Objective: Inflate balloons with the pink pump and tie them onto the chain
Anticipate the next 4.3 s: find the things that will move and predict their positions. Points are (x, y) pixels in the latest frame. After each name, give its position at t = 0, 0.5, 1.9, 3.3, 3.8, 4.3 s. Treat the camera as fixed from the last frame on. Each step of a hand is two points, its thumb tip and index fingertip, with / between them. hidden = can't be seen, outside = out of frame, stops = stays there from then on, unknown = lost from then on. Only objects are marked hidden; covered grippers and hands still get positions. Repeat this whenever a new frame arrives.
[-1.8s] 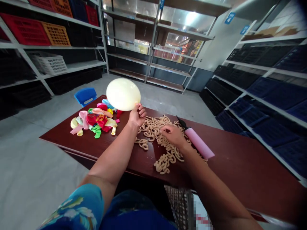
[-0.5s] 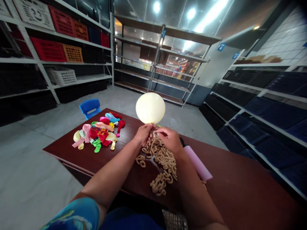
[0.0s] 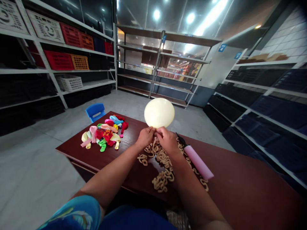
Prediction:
pale yellow balloon: (159, 113) (155, 114) (155, 121) (175, 115) (167, 117) (160, 119)
short tan cord piece: (155, 135) (150, 128) (150, 139) (175, 146) (170, 147) (171, 147)
left hand: (156, 129)/(157, 133) (153, 135)/(153, 139) (146, 133)/(148, 140) unknown
right hand: (157, 134)/(156, 133) (148, 118)/(147, 118) (152, 141)/(151, 142) (178, 146)/(180, 147) (173, 148)/(173, 146) (177, 138)/(175, 141)

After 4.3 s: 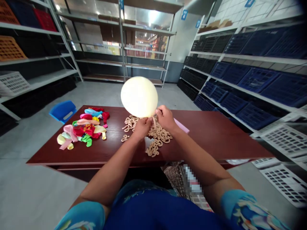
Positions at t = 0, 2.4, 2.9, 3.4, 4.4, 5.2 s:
pale yellow balloon: (99, 130) (99, 130) (99, 130) (99, 130) (115, 121) (123, 111)
right hand: (157, 110)/(157, 113) (201, 177)/(199, 167) (176, 171)/(169, 170) (129, 137)/(123, 139) (117, 115)/(116, 118) (171, 123)/(176, 119)

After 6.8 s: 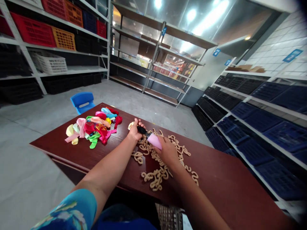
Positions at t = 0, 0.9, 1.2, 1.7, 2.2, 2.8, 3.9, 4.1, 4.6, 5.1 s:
pale yellow balloon: (131, 126) (120, 123) (122, 113) (117, 113) (118, 114) (118, 113) (118, 112) (116, 107) (117, 107) (112, 110)
pink balloon pump: (154, 141) (162, 144) (153, 138) (170, 146) (157, 138) (163, 139) (157, 140) (170, 147) (157, 139) (173, 145)
left hand: (137, 118)/(139, 121) (132, 115)/(134, 113) (139, 119)/(139, 118) (135, 118)/(132, 120) (137, 119)/(134, 120) (139, 121)/(135, 122) (140, 120)/(137, 121) (137, 118)/(134, 119) (141, 119)/(137, 121) (136, 117)/(133, 119)
right hand: (156, 147)/(157, 136) (166, 152)/(171, 148) (155, 145)/(161, 140) (173, 152)/(176, 145) (161, 144)/(164, 137) (165, 145)/(168, 138) (160, 147)/(163, 142) (173, 154)/(174, 147) (159, 144)/(163, 140) (175, 150)/(177, 144)

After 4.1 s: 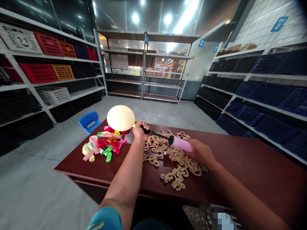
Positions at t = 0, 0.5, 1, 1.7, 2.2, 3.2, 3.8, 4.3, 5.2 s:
pale yellow balloon: (121, 118) (123, 118) (118, 121) (117, 119) (117, 113) (115, 115) (119, 115) (115, 119) (115, 121)
pink balloon pump: (181, 144) (167, 138) (183, 141) (184, 143) (166, 138) (170, 140) (169, 140) (186, 144) (185, 145)
right hand: (186, 151)/(186, 143) (170, 144)/(173, 138) (188, 146)/(188, 139) (188, 148)/(187, 141) (168, 144)/(171, 138) (175, 146)/(176, 139) (173, 146)/(175, 141) (191, 151)/(190, 143) (189, 150)/(188, 145)

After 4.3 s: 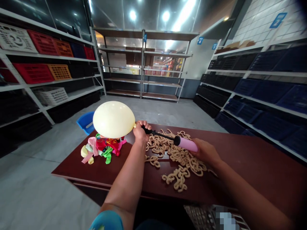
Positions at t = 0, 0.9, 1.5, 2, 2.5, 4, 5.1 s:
pale yellow balloon: (114, 119) (114, 122) (110, 119) (118, 116) (109, 118) (130, 115) (153, 109)
pink balloon pump: (188, 144) (186, 145) (178, 141) (169, 139) (168, 135) (186, 150) (206, 153)
left hand: (143, 122)/(141, 125) (143, 123)/(140, 126) (141, 123)/(138, 125) (147, 124)/(143, 126) (142, 124)/(139, 125) (155, 127)/(151, 130) (168, 136)/(166, 138)
right hand: (192, 150)/(191, 143) (190, 150)/(189, 144) (182, 146)/(182, 140) (173, 147)/(174, 134) (197, 155)/(193, 154) (161, 147)/(164, 132) (180, 134)/(177, 130)

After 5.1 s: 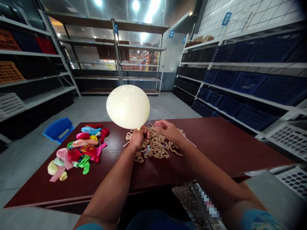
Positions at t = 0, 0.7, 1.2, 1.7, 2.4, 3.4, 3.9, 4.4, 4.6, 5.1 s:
pale yellow balloon: (128, 107) (174, 111) (136, 103) (104, 100) (150, 106) (140, 103) (138, 105) (136, 106) (138, 108) (157, 107)
short tan cord piece: hidden hidden hidden (130, 157) (146, 128) (144, 128) (136, 123) (134, 124) (139, 123) (146, 129)
left hand: (147, 131)/(145, 133) (154, 130)/(153, 136) (131, 120)/(134, 124) (117, 121)/(117, 123) (140, 122)/(141, 125) (141, 123)/(144, 127) (140, 125)/(141, 126) (137, 123)/(136, 127) (140, 121)/(137, 126) (146, 127)/(143, 131)

